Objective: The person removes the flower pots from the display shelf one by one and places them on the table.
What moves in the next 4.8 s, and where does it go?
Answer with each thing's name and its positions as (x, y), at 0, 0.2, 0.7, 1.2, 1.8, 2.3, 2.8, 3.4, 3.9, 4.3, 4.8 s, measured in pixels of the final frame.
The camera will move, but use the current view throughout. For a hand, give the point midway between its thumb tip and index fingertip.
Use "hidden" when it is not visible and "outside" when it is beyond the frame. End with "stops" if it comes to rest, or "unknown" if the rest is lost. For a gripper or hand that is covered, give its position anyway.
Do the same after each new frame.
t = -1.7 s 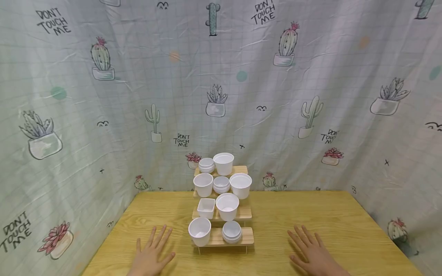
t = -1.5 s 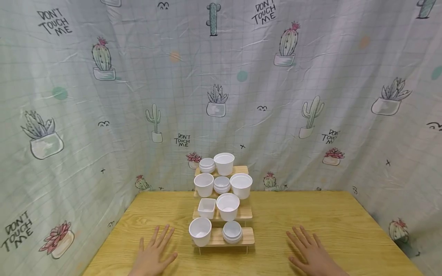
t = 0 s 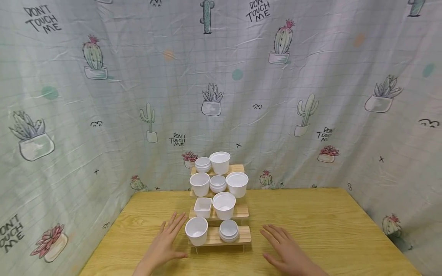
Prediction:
left hand: (186, 237) (188, 235) (192, 232) stops
right hand: (260, 243) (256, 241) (248, 240) (238, 239) (232, 239) (226, 236) (222, 234) (216, 234) (217, 232) (218, 232) (222, 234)

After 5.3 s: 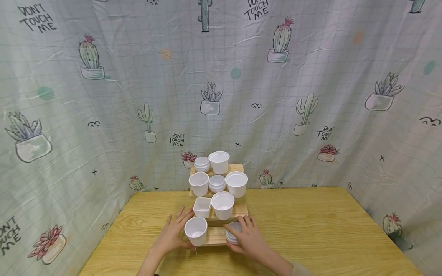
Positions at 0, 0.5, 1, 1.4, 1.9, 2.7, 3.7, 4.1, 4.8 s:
small round white ribbed pot: (235, 234) (240, 235) (247, 235) (257, 234) (270, 231) (284, 225) (280, 213) (277, 207) (274, 203)
right hand: (223, 236) (229, 238) (237, 239) (247, 236) (259, 232) (275, 227) (272, 213) (270, 207) (266, 201)

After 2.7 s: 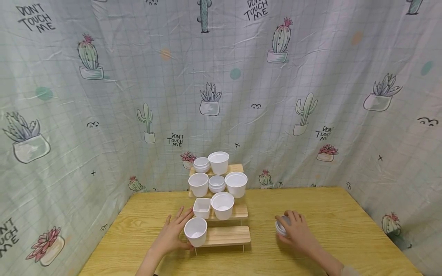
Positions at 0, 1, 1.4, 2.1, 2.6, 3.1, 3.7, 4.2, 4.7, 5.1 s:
small round white ribbed pot: (284, 225) (280, 213) (277, 207) stops
right hand: (275, 227) (271, 213) (269, 208) (266, 201) (265, 201) (265, 203) (266, 204) stops

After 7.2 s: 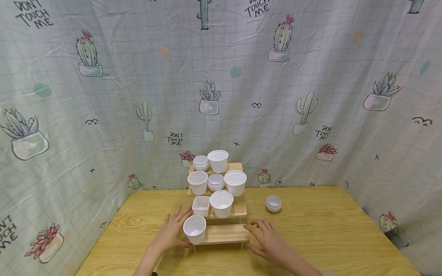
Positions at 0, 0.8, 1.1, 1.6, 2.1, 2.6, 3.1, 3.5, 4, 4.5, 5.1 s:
right hand: (245, 237) (213, 243) (204, 245) (192, 245) (185, 239) stops

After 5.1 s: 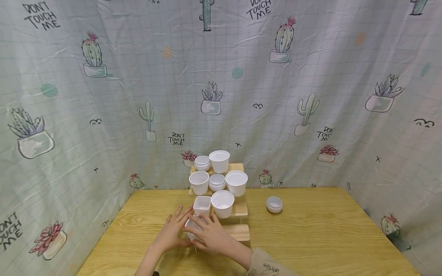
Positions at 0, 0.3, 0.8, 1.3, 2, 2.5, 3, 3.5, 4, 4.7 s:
white tapered cup-shaped pot: (196, 229) (198, 229) (202, 231) (207, 233) (216, 234) (225, 234) (239, 234) (251, 230) (264, 226) (278, 217)
right hand: (185, 237) (186, 238) (191, 239) (196, 241) (204, 245) (212, 244) (225, 242) (239, 236) (251, 229) (266, 219)

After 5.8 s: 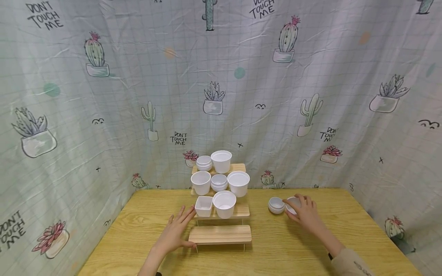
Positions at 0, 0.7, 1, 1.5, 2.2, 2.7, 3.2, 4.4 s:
right hand: (284, 208) (287, 201) (286, 199) (287, 199) (287, 200) (288, 200) (293, 202) (289, 209)

